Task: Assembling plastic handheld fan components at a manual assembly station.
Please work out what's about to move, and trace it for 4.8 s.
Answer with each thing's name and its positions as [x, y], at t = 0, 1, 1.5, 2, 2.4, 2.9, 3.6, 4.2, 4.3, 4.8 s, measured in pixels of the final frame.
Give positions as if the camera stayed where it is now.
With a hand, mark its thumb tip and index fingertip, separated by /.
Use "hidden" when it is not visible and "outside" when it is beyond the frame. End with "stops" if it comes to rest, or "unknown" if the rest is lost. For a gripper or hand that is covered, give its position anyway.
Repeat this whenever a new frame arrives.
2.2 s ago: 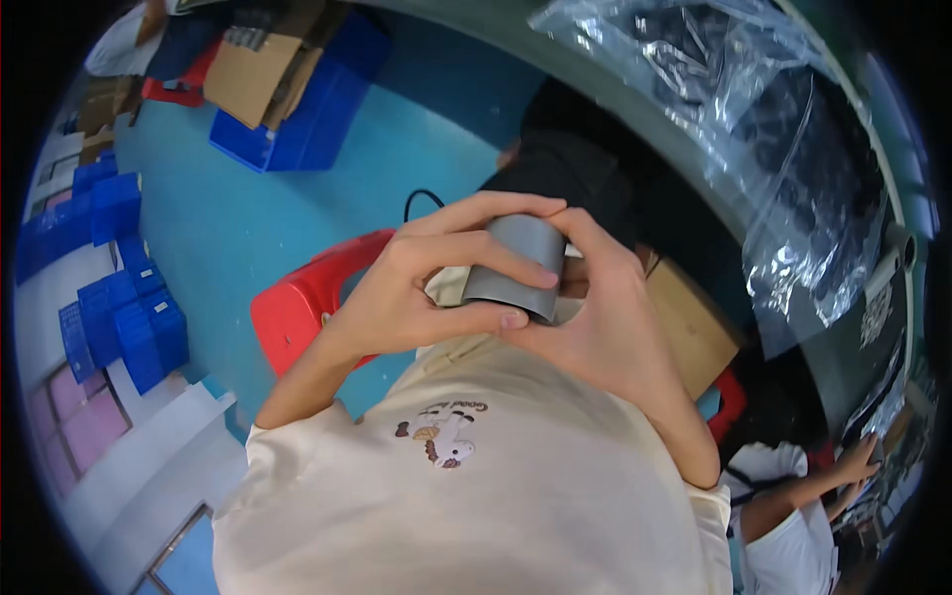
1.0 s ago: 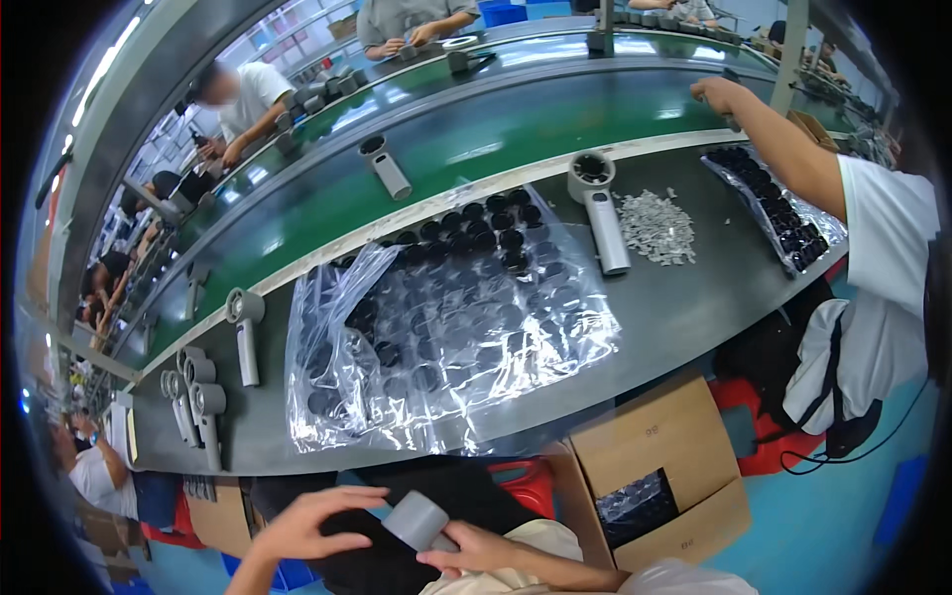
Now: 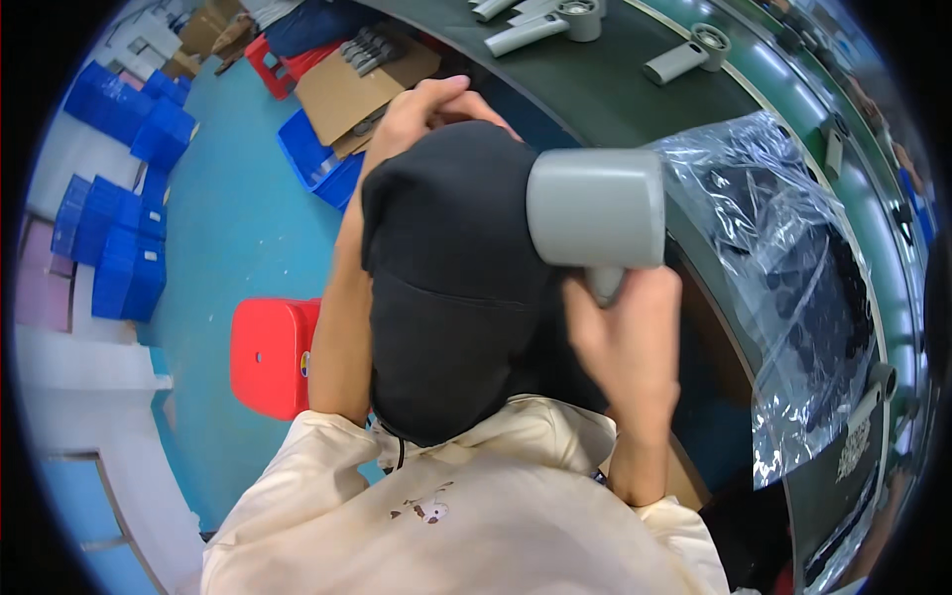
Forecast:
grey handheld fan: [598, 231] [736, 372] [718, 337] [645, 264] [755, 205] [889, 210] [917, 330] stops
grey handheld fan: [547, 25] [547, 25] [547, 25] [547, 25] [547, 25] [547, 25] [545, 40] [691, 133] [722, 167] [758, 234]
left hand: [454, 82]/[497, 144] [742, 257]/[757, 222] [672, 287]/[747, 237] [626, 238]/[604, 185] [614, 170]/[612, 125] [533, 34]/[529, 11] [523, 52]/[515, 37] [678, 156]/[670, 120] [707, 190]/[699, 150] [745, 267]/[746, 217]
right hand: [643, 254]/[658, 245] [670, 380]/[653, 354] [616, 354]/[641, 312] [590, 322]/[653, 298] [722, 282]/[769, 276] [876, 210]/[888, 232] [871, 443]/[874, 445] [839, 461]/[841, 464] stops

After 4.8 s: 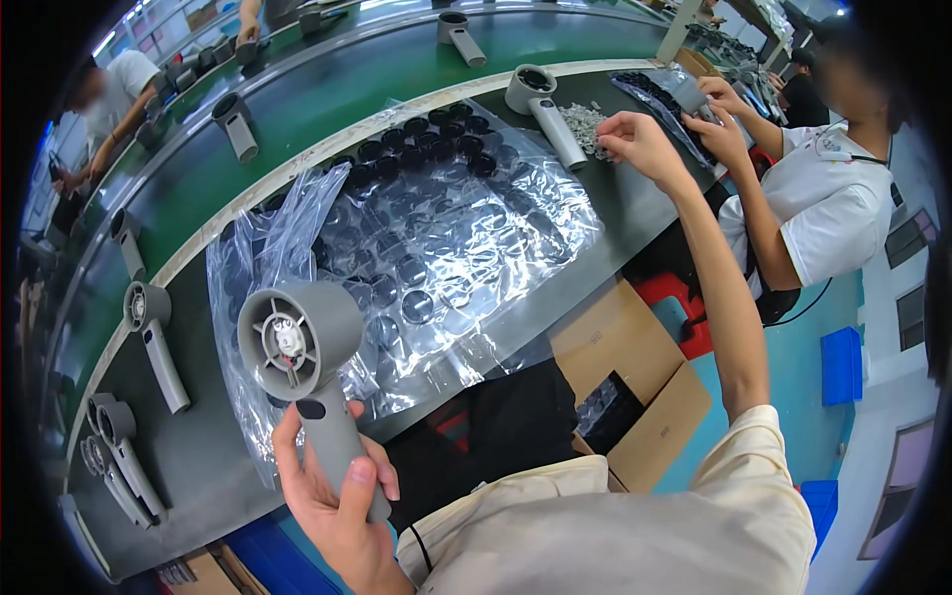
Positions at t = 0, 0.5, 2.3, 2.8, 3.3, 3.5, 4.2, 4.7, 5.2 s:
grey handheld fan: [320, 399] [341, 343] [269, 425] [295, 429] [342, 421] [347, 423] [368, 413] [383, 415] [367, 422]
round black cap: hidden hidden hidden hidden hidden hidden hidden [523, 152] [397, 375]
small grey plastic clip: hidden [503, 272] [257, 406] [282, 421] hidden hidden hidden hidden hidden
left hand: [359, 455]/[302, 395] [408, 394]/[329, 343] [332, 465]/[265, 433] [348, 468]/[283, 446] [325, 456]/[324, 421] [341, 460]/[325, 411] [379, 463]/[330, 385] [394, 463]/[345, 386] [403, 477]/[326, 398]
right hand: [599, 139]/[598, 135] [510, 259]/[508, 225] [280, 398]/[253, 395] [308, 391]/[302, 379] [486, 166]/[504, 160] [482, 170]/[498, 165] [499, 162]/[511, 163] [513, 170]/[525, 165] [420, 423]/[392, 322]

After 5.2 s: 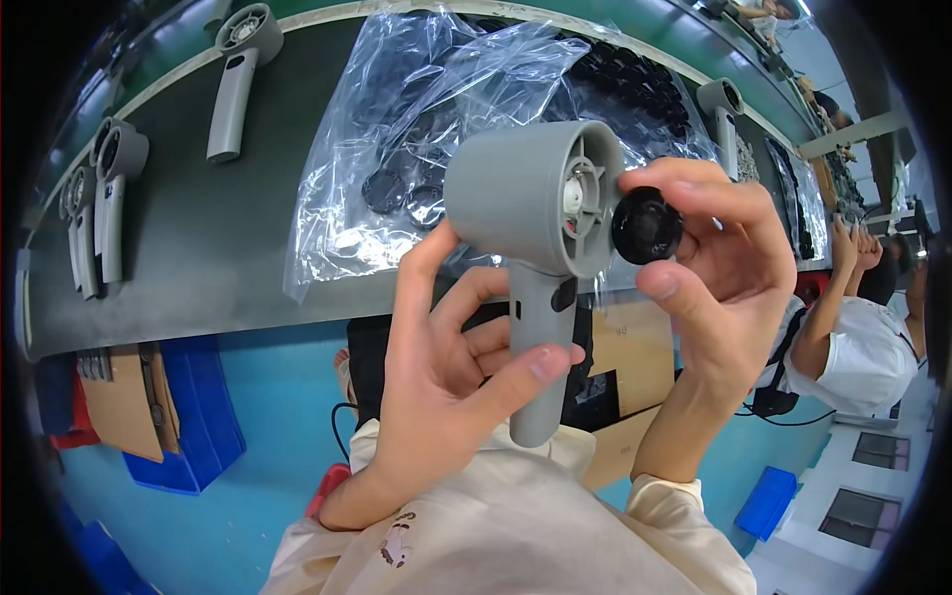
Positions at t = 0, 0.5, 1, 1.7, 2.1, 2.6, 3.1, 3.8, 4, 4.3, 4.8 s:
grey handheld fan: [540, 260] [532, 259] [528, 252] [506, 258] [529, 271] [623, 297] [568, 315] [471, 466] [463, 468] [570, 387] [527, 409]
round black cap: [646, 226] [621, 229] [623, 219] [564, 216] [526, 211] [611, 319] [563, 360] [567, 399] [568, 406] [568, 414] hidden
left hand: [559, 343]/[458, 216] [554, 359]/[440, 219] [549, 359]/[434, 214] [525, 344]/[425, 217] [523, 355]/[428, 227] [614, 354]/[527, 175] [584, 378]/[530, 244] [477, 504]/[482, 471] [469, 497]/[472, 463] [540, 446]/[535, 344] [475, 511]/[478, 470]
right hand: [637, 287]/[674, 178] [613, 289]/[653, 173] [608, 276]/[636, 162] [574, 265]/[586, 179] [538, 273]/[606, 146] [629, 373]/[638, 214] [535, 402]/[610, 241] [468, 498]/[484, 436] [460, 492]/[472, 444] [535, 443]/[588, 321] [528, 445]/[574, 348]

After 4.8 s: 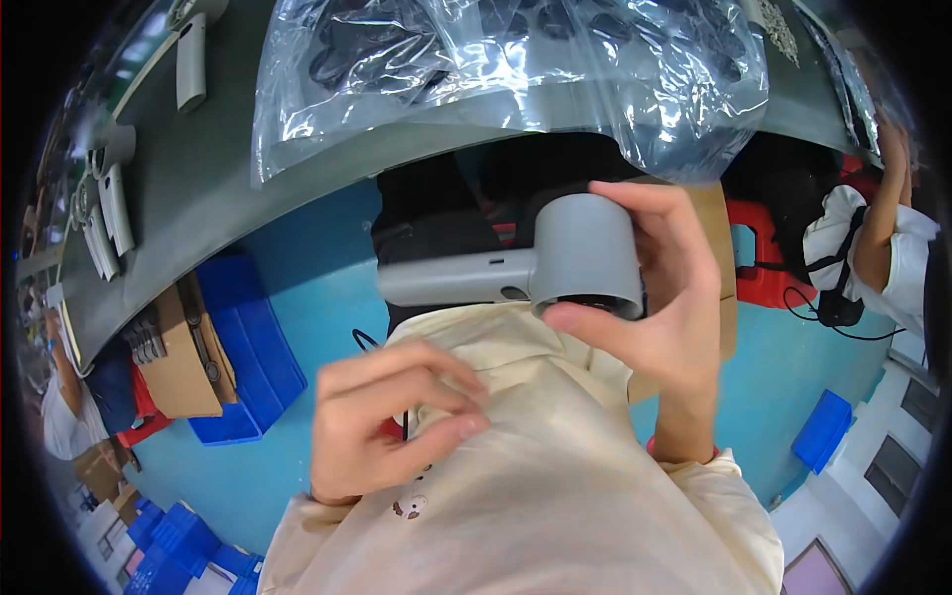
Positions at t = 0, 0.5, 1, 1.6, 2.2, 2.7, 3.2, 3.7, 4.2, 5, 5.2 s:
grey handheld fan: [535, 271] [479, 342] [469, 359] [467, 303] [641, 68] [515, 45] [440, 109] [280, 333] [209, 371] [98, 144] [146, 252]
round black cap: hidden hidden hidden hidden [660, 173] [550, 150] [445, 167] [263, 342] hidden hidden hidden
left hand: [485, 408]/[483, 354] [510, 398]/[516, 301] [506, 403]/[484, 340] [484, 332]/[478, 286] [618, 192]/outside [530, 205]/outside [296, 181]/outside [167, 435]/[157, 271] [135, 398]/[174, 366] [146, 348]/[176, 331] [136, 363]/[173, 308]
right hand: [542, 319]/[588, 190] [517, 390]/[517, 295] [485, 400]/[495, 334] [489, 351]/[508, 275] [843, 259]/outside [644, 166]/outside [459, 213]/outside [347, 366]/[301, 288] [244, 396]/[155, 317] unknown

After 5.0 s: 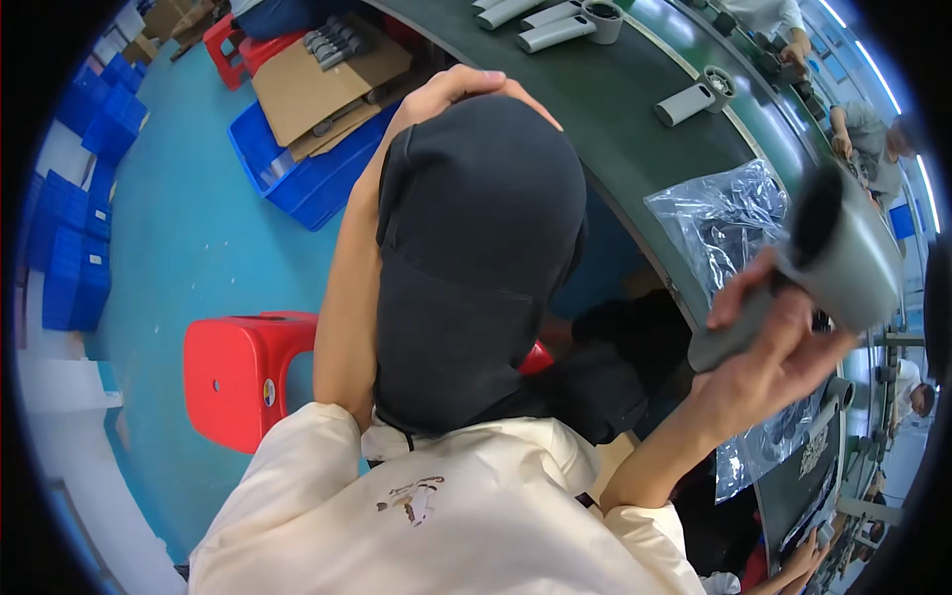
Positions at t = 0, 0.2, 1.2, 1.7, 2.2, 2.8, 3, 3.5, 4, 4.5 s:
grey handheld fan: [811, 268] [769, 255] [618, 221] [724, 258] [783, 346] [752, 351] [817, 300] [809, 201] [794, 198] [785, 164]
grey handheld fan: hidden hidden hidden hidden hidden [889, 424] [889, 424] [864, 414] [859, 399] [896, 309]
round black cap: hidden hidden hidden hidden [812, 315] [775, 340] [847, 302] hidden hidden hidden
left hand: [501, 87]/[531, 130] [482, 71]/[531, 119] [470, 77]/[524, 119] [469, 82]/[523, 129] [403, 61]/[446, 75] [792, 372]/[825, 312] [849, 329]/[865, 279] [832, 191]/[818, 185] [818, 184]/[803, 173] [875, 219]/[859, 241]
right hand: [775, 278]/[818, 246] [705, 253]/[774, 217] [618, 218]/[689, 129] [736, 198]/[734, 166] [872, 297]/[841, 237] [839, 337]/[807, 279] [851, 359]/[855, 343] [857, 414]/[854, 429] [849, 408]/[849, 425] [858, 365]/[858, 374]

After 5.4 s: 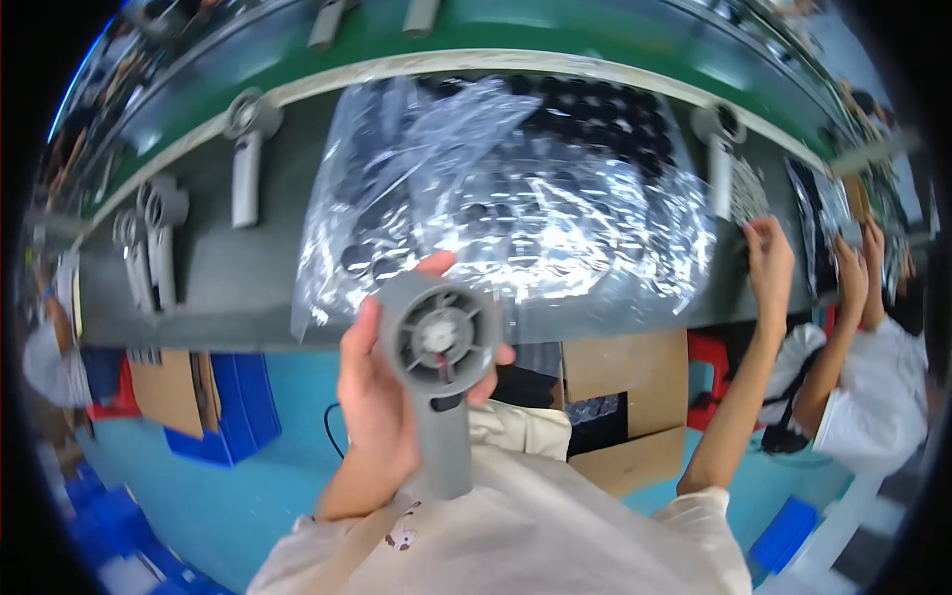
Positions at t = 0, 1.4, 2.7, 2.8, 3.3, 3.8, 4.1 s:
grey handheld fan: [440, 379] [401, 339] [436, 342] [462, 343] [485, 320] [481, 337] [511, 301]
round black cap: hidden hidden hidden hidden [653, 160] [713, 160] [580, 248]
small grey plastic clip: hidden [439, 328] [453, 347] hidden hidden hidden hidden
left hand: [352, 298]/[441, 252] [347, 271]/[429, 233] [357, 279]/[429, 237] [383, 276]/[462, 237] [432, 238]/[508, 223] [412, 252]/[493, 236] [427, 215]/[513, 200]
right hand: [749, 225]/[753, 225] [473, 331]/[450, 313] [485, 345]/[490, 318] [515, 339]/[541, 314] [649, 162]/[663, 154] [700, 179]/[719, 178] [598, 284]/[615, 214]

